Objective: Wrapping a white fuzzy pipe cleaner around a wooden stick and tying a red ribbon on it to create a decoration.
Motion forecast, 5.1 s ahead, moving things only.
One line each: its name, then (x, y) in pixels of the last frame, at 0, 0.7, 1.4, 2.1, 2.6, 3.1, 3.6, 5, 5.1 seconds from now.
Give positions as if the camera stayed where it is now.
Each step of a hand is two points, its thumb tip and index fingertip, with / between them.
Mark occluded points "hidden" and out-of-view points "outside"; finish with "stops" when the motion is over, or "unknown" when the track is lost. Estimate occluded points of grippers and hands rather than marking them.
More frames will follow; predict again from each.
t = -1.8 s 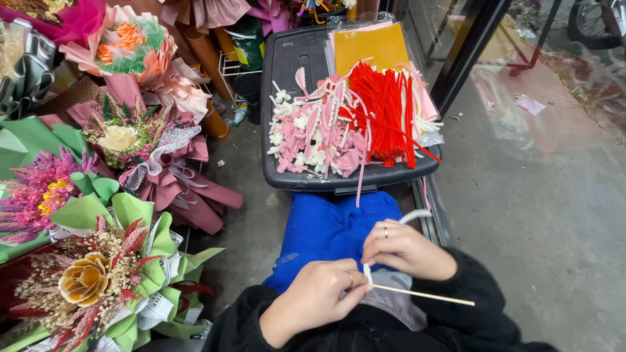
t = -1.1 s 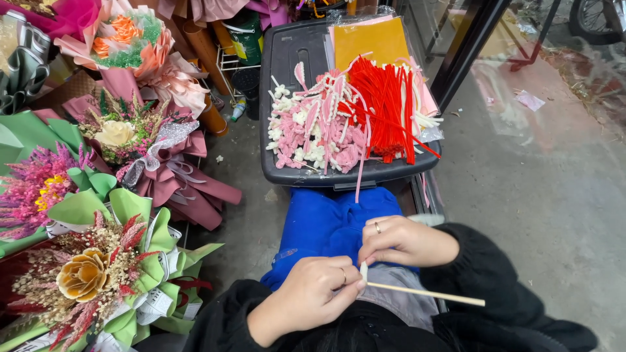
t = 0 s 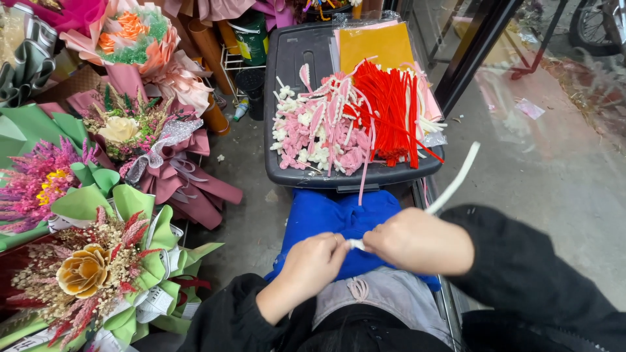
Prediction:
white fuzzy pipe cleaner: (360, 244) (365, 242) (360, 247) (351, 239) (350, 235) (361, 236) (366, 233) (337, 231) (338, 244)
thin wooden stick: (349, 243) (383, 251) (369, 228) (367, 220) (354, 216) (362, 221) (367, 229) (342, 224) (350, 237)
left hand: (350, 244)/(336, 259) (356, 257)/(357, 265) (342, 239)/(345, 244) (338, 235)/(344, 238) (334, 227)/(337, 227) (341, 231)/(347, 237) (347, 239)/(351, 242) (318, 237)/(320, 248) (327, 251)/(330, 261)
right hand: (365, 250)/(385, 249) (369, 235)/(374, 234) (370, 257)/(390, 260) (357, 251)/(360, 261) (361, 251)/(363, 254) (368, 249)/(388, 254) (378, 244)/(389, 241) (345, 250)/(364, 255) (354, 238)/(359, 245)

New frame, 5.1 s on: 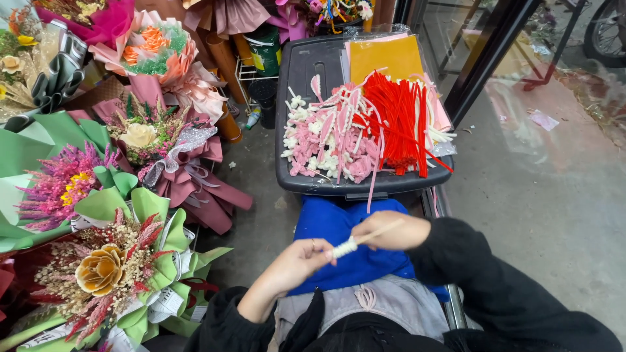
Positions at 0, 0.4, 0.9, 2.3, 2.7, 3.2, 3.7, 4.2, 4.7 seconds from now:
white fuzzy pipe cleaner: (345, 248) (334, 224) (360, 246) (358, 255) (355, 251) (342, 231) (350, 256) (343, 248) (343, 231)
thin wooden stick: (357, 242) (332, 219) (364, 248) (361, 253) (360, 247) (344, 229) (353, 256) (348, 245) (347, 228)
left hand: (333, 254)/(337, 265) (312, 233)/(317, 236) (341, 257)/(343, 268) (339, 266)/(342, 277) (339, 263)/(340, 274) (319, 242)/(321, 253) (328, 269)/(330, 278) (325, 264)/(329, 275) (324, 244)/(328, 255)
right hand: (361, 243)/(366, 250) (359, 251)/(365, 254) (362, 211)/(361, 213) (378, 252)/(395, 248) (371, 257)/(380, 266) (366, 260)/(382, 260) (364, 234)/(367, 231) (345, 226)/(344, 228) (362, 244)/(372, 248)

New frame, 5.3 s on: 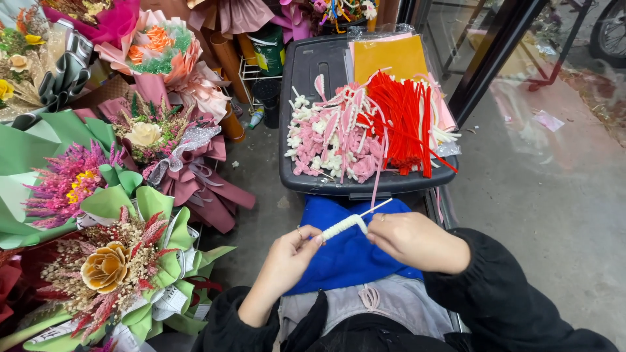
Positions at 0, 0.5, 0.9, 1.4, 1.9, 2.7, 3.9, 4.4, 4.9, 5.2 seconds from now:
white fuzzy pipe cleaner: (343, 225) (349, 250) (355, 256) (341, 219) (356, 245) (342, 218) (348, 237) (334, 226) (344, 243) (336, 222)
thin wooden stick: (347, 222) (352, 249) (359, 253) (342, 217) (353, 253) (341, 223) (346, 245) (334, 228) (341, 250) (335, 223)
left hand: (321, 239)/(326, 246) (325, 259)/(329, 268) (334, 269)/(339, 279) (319, 236)/(324, 238) (346, 274)/(347, 280) (332, 236)/(334, 234) (343, 261)/(343, 262) (327, 244)/(336, 247) (336, 263)/(341, 273) (326, 242)/(320, 229)
right hand: (369, 240)/(375, 239) (372, 250)/(387, 245) (372, 240)/(370, 241) (364, 219)/(369, 215) (367, 221)/(367, 223) (353, 196)/(347, 196) (355, 218)/(347, 220) (342, 208)/(334, 207) (352, 225)/(351, 228) (345, 209)/(346, 206)

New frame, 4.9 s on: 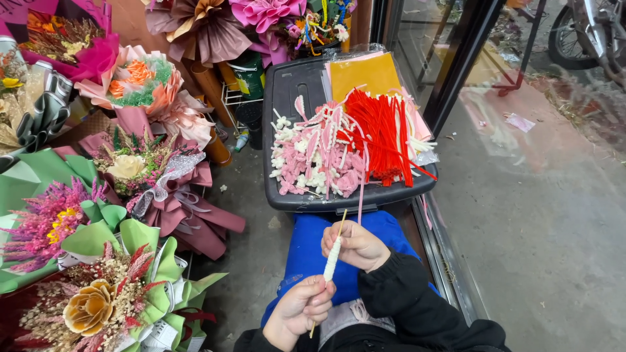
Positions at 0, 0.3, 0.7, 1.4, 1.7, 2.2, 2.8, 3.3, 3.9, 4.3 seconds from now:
white fuzzy pipe cleaner: (332, 260) (322, 240) (324, 248) (326, 256) (322, 261) (319, 260) (323, 267) (337, 267) (354, 235) (355, 232)
thin wooden stick: (330, 268) (322, 241) (323, 250) (325, 259) (319, 261) (319, 255) (326, 256) (339, 256) (351, 230) (349, 228)
left hand: (326, 281)/(332, 291) (314, 260)/(308, 248) (317, 265)/(322, 268) (321, 273)/(326, 278) (315, 280)/(320, 290) (314, 272)/(321, 279) (323, 267)/(328, 272) (337, 269)/(338, 270) (339, 256)/(348, 257) (337, 258)/(345, 264)
right hand: (337, 242)/(336, 245) (331, 226)/(331, 223) (329, 232)/(327, 232) (332, 239)/(331, 240) (327, 236)/(326, 241) (325, 245)/(323, 245) (328, 261)/(323, 265) (345, 261)/(339, 264) (362, 227)/(352, 227) (341, 242)/(341, 244)

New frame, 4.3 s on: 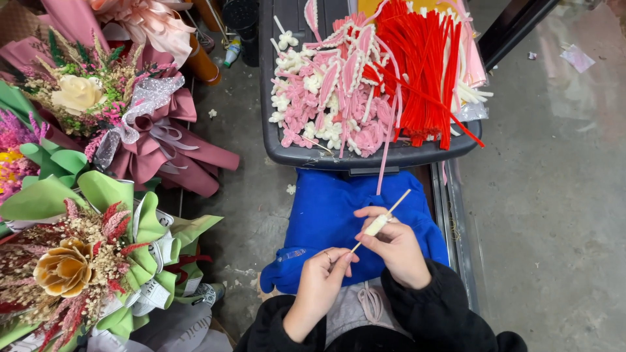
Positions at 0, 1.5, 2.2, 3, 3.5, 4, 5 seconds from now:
white fuzzy pipe cleaner: (376, 226) (379, 246) (375, 245) (391, 257) (396, 267) (406, 272) (376, 248)
thin wooden stick: (373, 229) (331, 185) stops
left hand: (350, 254)/(358, 260) (363, 247)/(364, 242) (368, 258)/(367, 241) (353, 265)/(357, 262) (353, 280)/(347, 283) (319, 290)/(314, 290) (301, 267)/(303, 262)
right hand: (357, 237)/(356, 239) (385, 260)/(381, 234) (392, 249)/(392, 245) (428, 254)/(429, 252) (443, 254)/(447, 253) (500, 255)/(504, 252) (449, 236)/(450, 239)

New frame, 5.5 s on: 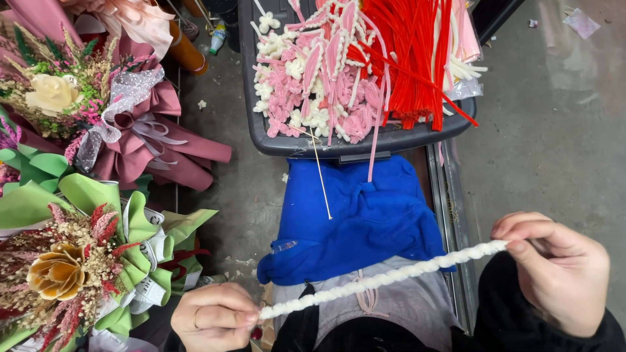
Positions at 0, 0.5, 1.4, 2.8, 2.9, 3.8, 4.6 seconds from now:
white fuzzy pipe cleaner: (381, 280) (367, 236) (363, 253) (353, 265) stops
red pipe cleaner: (420, 78) (420, 78) (420, 78) (406, 74) (405, 74) (332, 251) (359, 275)
left hand: (265, 313)/(257, 317) (278, 264)/(270, 256) (278, 266)/(280, 263) (346, 272)/(358, 259) (348, 270)/(356, 260) (298, 228)/(311, 212) (303, 242)/(320, 246)
right hand: (508, 240)/(509, 243) (467, 218)/(467, 219) (446, 236)/(444, 236) (446, 103)/(450, 93) (438, 102)/(443, 91) (391, 274)/(383, 267) (396, 263)/(391, 263)

